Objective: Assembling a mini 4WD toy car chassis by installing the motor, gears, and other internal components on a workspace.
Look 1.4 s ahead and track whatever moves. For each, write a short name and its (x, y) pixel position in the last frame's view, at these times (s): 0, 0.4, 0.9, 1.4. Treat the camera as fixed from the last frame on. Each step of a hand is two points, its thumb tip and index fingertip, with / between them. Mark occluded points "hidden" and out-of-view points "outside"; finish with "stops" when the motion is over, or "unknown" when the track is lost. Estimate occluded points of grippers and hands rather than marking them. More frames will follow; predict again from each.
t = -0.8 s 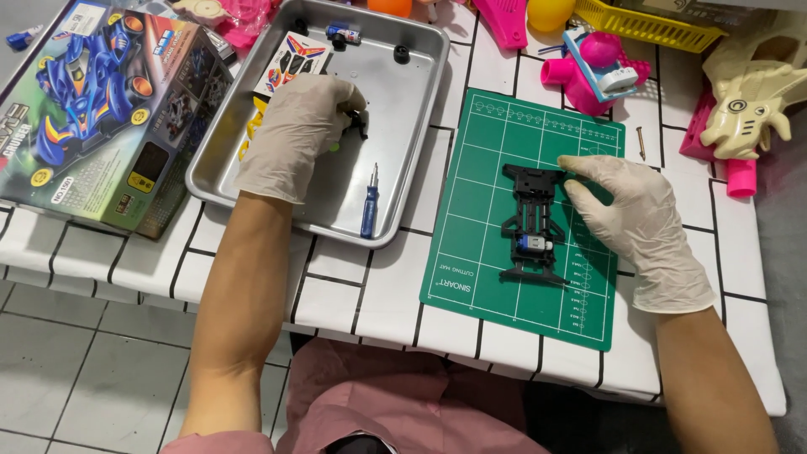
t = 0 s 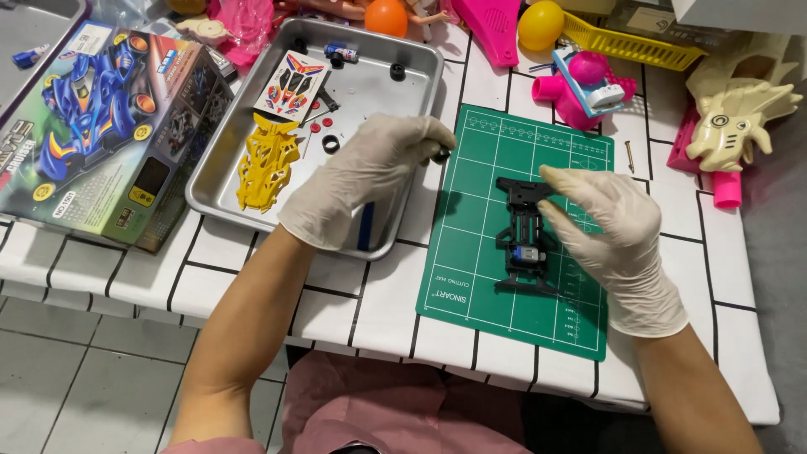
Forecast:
small black toy wheel: (440, 155) (505, 213) (516, 207) hidden
left hand: (436, 151)/(455, 145) (507, 201)/(511, 204) (503, 203)/(511, 203) (330, 110)/(315, 123)
right hand: (540, 193)/(550, 173) (513, 222)/(525, 199) (517, 217)/(526, 198) (540, 196)/(551, 184)

